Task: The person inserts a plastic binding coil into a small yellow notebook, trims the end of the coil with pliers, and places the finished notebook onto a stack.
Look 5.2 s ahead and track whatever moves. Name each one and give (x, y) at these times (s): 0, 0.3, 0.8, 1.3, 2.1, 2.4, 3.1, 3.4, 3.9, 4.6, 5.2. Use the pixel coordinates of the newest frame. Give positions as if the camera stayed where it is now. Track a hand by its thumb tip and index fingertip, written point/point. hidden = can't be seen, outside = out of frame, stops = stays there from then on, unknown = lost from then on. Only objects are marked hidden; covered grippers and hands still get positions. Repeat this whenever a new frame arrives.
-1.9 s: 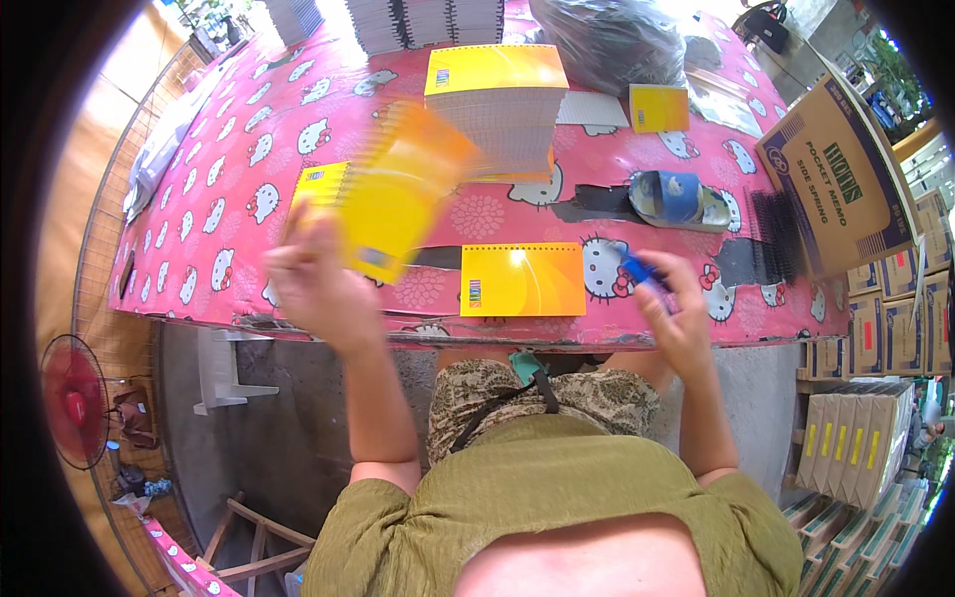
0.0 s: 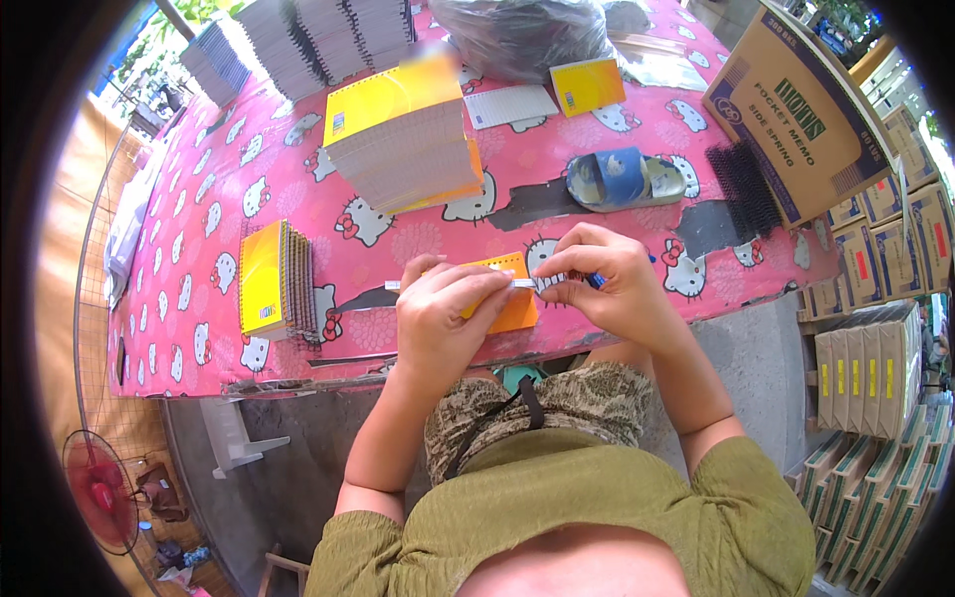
blue-handled pliers: (600, 278) (600, 278) (600, 278) (600, 278) (600, 278) (600, 278) (600, 278) (600, 278) (606, 268) (515, 351) (601, 277)
blue slipper: (624, 179) (624, 179) (624, 179) (624, 179) (607, 222) (519, 218) (528, 169) (612, 171) stops
small yellow notebook: (466, 287) (464, 287) (457, 290) (459, 290) (472, 286) (471, 287) (481, 288) (449, 288) (455, 292) (447, 292) (268, 269)
black binding coil: (555, 279) (542, 279) (525, 288) (527, 286) (521, 288) (506, 283) (485, 272) (445, 260) (488, 288) (472, 285) (292, 264)
left hand: (505, 292)/(502, 281) (498, 289)/(498, 270) (501, 299)/(489, 266) (491, 301)/(479, 279) (494, 293)/(476, 261) (459, 283)/(440, 256) (432, 293)/(420, 268) (424, 274)/(402, 267) (486, 324)/(468, 320) (444, 317)/(439, 310) (271, 221)/(277, 210)
right hand: (547, 289)/(540, 272) (536, 286)/(535, 248) (527, 295)/(534, 281) (542, 279)/(537, 274) (577, 239)/(566, 200) (552, 226)/(541, 199) (565, 187)/(558, 156) (629, 211)/(654, 172) (603, 284)/(614, 243) (540, 342)/(518, 344) (727, 144)/(735, 143)

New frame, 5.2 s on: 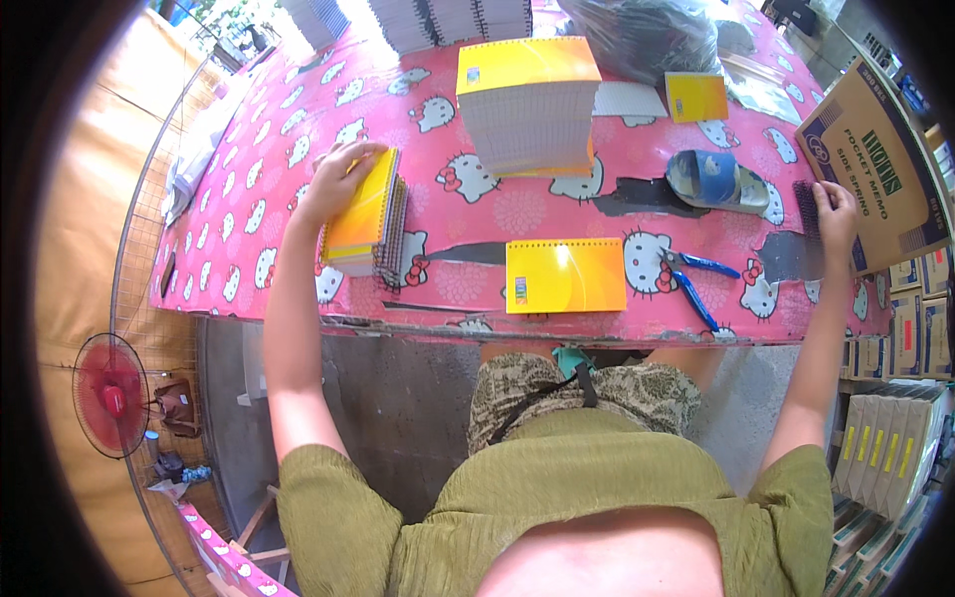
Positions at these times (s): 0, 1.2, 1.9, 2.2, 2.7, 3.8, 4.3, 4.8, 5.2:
small yellow notebook: (566, 275) (569, 270) (575, 249) (556, 266) (528, 300) (561, 250) (561, 249) (561, 252) (574, 253)
black binding coil: hidden (673, 242) (673, 259) (661, 246) (616, 243) (625, 317) (657, 256) (646, 266) (651, 271)
left hand: (372, 156)/(380, 147) (586, 241)/(584, 231) (573, 233)/(585, 225) (561, 275)/(577, 269) (538, 320)/(556, 305) (591, 265)/(591, 242) (597, 267)/(590, 246) (596, 273)/(591, 248) (607, 276)/(599, 242)
right hand: (817, 183)/(823, 183) (667, 251)/(668, 233) (670, 270)/(672, 254) (647, 258)/(654, 233) (603, 257)/(611, 228) (595, 331)/(635, 241) (649, 265)/(649, 249) (630, 267)/(637, 250) (742, 211)/(753, 182)

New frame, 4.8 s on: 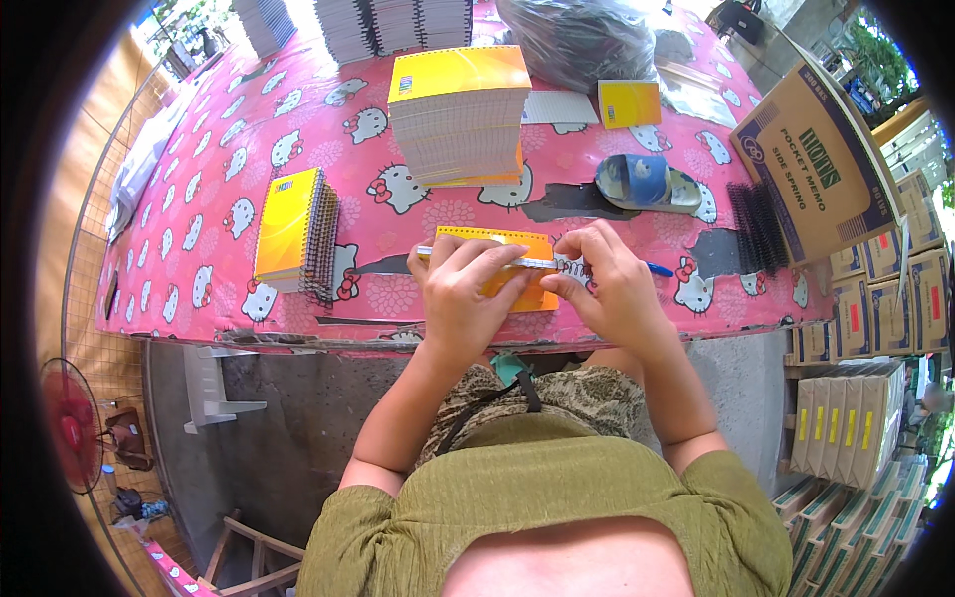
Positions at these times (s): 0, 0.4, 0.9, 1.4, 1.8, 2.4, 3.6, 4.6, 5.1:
blue-handled pliers: (652, 270) (652, 270) (652, 270) (652, 270) (652, 270) (579, 312) (604, 274) (630, 271) (630, 271)
blue slipper: (646, 184) (649, 178) (640, 246) (530, 206) (618, 166) (642, 197) stops
small yellow notebook: (488, 260) (500, 260) (494, 258) (507, 266) (513, 257) (482, 253) (283, 225) stops
small yellow notebook: (524, 288) (524, 288) (524, 288) (524, 288) (524, 288) (524, 288) (524, 288) (499, 263) (494, 271)
black binding coil: (575, 269) (579, 274) (550, 272) (528, 256) (517, 242) (513, 251) (308, 224) stops
left hand: (523, 278)/(517, 253) (535, 280)/(525, 247) (538, 278)/(518, 238) (470, 257)/(454, 228) (458, 266)/(450, 243) (500, 296)/(498, 291) (245, 258)/(246, 272) (467, 261)/(469, 230) (462, 278)/(434, 232)
right hand: (558, 270)/(563, 252) (670, 210)/(681, 181) (603, 250)/(602, 224) (558, 231)/(551, 201) (640, 193)/(651, 166) (585, 326)/(588, 285) (605, 280)/(626, 247) (536, 259)/(547, 244) (563, 272)/(586, 207)

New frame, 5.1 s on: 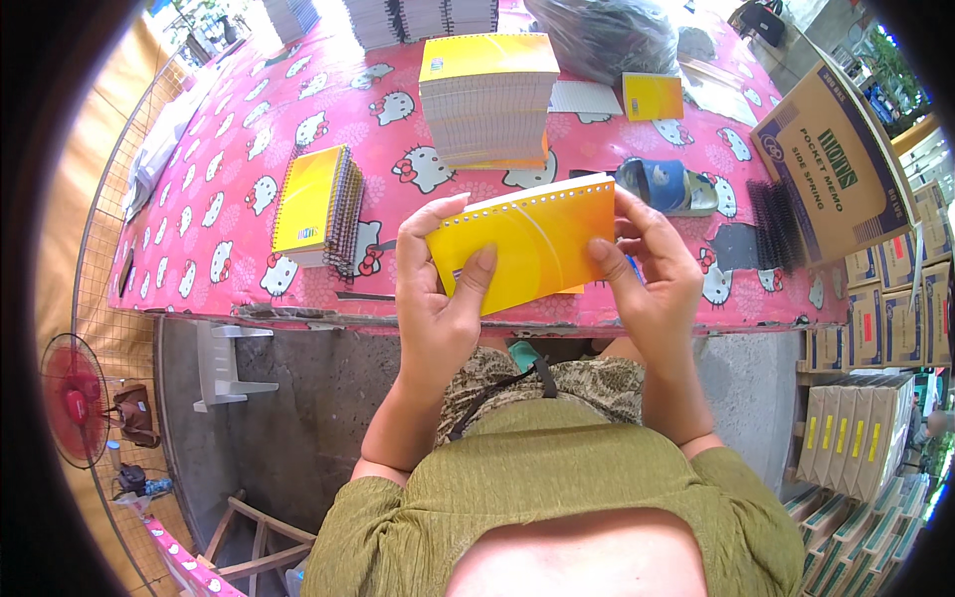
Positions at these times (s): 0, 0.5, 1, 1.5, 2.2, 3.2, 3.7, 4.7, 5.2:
black binding coil: hidden hidden hidden hidden hidden (620, 244) (606, 245) (591, 240) (593, 242)
left hand: (489, 250)/(463, 205) (488, 247)/(454, 207) (492, 262)/(448, 221) (491, 262)/(453, 224) (552, 253)/(548, 238) (558, 249)/(552, 236) (558, 250)/(550, 209) stops
right hand: (588, 250)/(612, 189) (566, 323)/(580, 267) (578, 276)/(606, 199) (570, 284)/(580, 244) (577, 260)/(573, 244) (608, 251)/(612, 232) (591, 249)/(603, 233) (577, 245)/(585, 230) (582, 245)/(584, 228)

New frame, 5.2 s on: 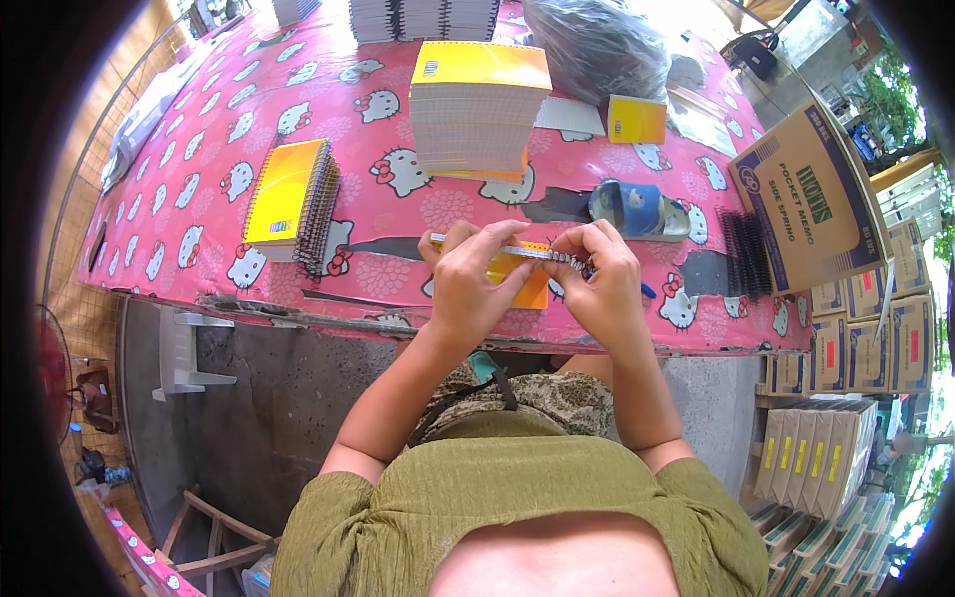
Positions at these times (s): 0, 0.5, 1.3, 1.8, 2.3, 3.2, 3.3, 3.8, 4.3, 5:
blue-handled pliers: (645, 290) (645, 290) (645, 290) (645, 290) (645, 290) (600, 282) (600, 292) (539, 312) (523, 312) (628, 284)
blue slipper: (639, 212) (639, 212) (640, 250) (548, 215) (577, 192) (642, 215) stops
small yellow notebook: (495, 252) (495, 253) (502, 258) (494, 256) (500, 262) (466, 250) (468, 251) (467, 253) (476, 242) (285, 166)
black binding coil: (564, 260) (561, 258) (553, 271) (532, 262) (530, 247) (499, 253) (498, 253) (494, 251) (498, 236) (336, 166)
left hand: (527, 265)/(521, 226) (525, 265)/(522, 224) (522, 267)/(507, 217) (502, 260)/(488, 211) (464, 245)/(453, 213) (499, 278)/(483, 274) (497, 280)/(479, 281) (496, 276)/(476, 277) (485, 272)/(469, 269) (213, 263)/(213, 240)
right hand: (553, 262)/(556, 245) (553, 260)/(558, 249) (604, 251)/(611, 222) (573, 250)/(568, 222) (547, 234)/(538, 204) (597, 300)/(615, 269) (593, 308)/(602, 273) (547, 336)/(550, 293) (551, 311)/(535, 298) (305, 151)/(303, 98)

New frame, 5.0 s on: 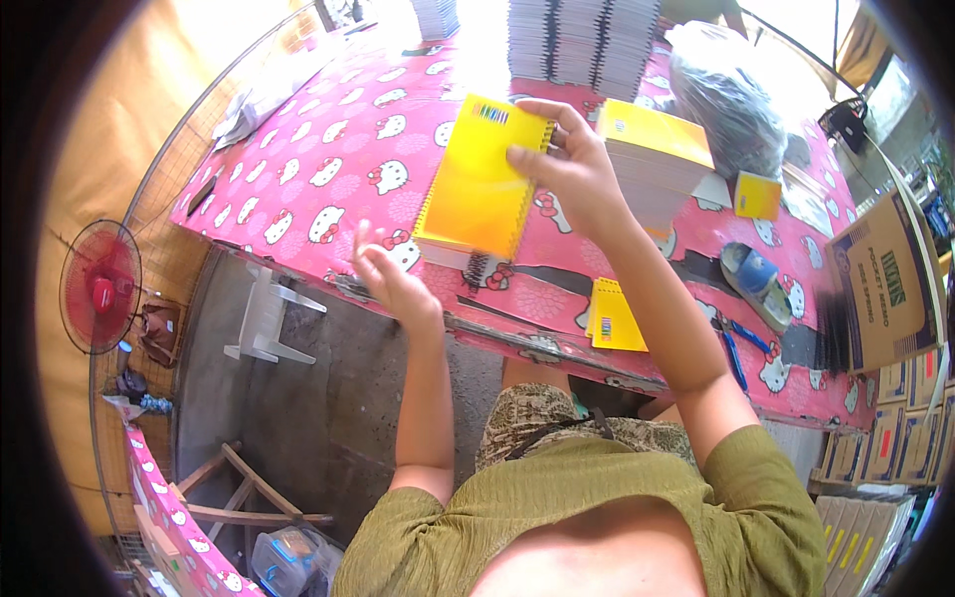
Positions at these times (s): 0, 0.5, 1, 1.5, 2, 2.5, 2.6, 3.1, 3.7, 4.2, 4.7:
small yellow notebook: (483, 176) (458, 199) (459, 204) (458, 193) stops
small yellow notebook: (622, 315) (622, 315) (622, 315) (622, 315) (653, 334) (641, 301) (648, 304) (650, 304) (643, 307) stops
black binding coil: (531, 191) (488, 212) (490, 214) (488, 204) stops
black binding coil: hidden hidden hidden hidden hidden hidden hidden hidden (825, 305) (703, 323) (697, 316)
left hand: (382, 243)/(377, 223) (394, 221)/(419, 206) (412, 225)/(422, 216) (374, 265)/(373, 240) (590, 302)/(580, 259) (621, 300)/(632, 265) (646, 310)/(655, 284) (652, 307)/(656, 304) (659, 323)/(657, 312) stops
right hand: (507, 169)/(508, 120) (494, 145)/(488, 158) (498, 143)/(488, 166) (596, 265)/(608, 254) (672, 336)/(695, 324) (643, 312)/(662, 312) (643, 315)/(663, 312) (806, 314)/(823, 319) (817, 310)/(820, 302) (694, 311)/(698, 303) (689, 311)/(696, 299)

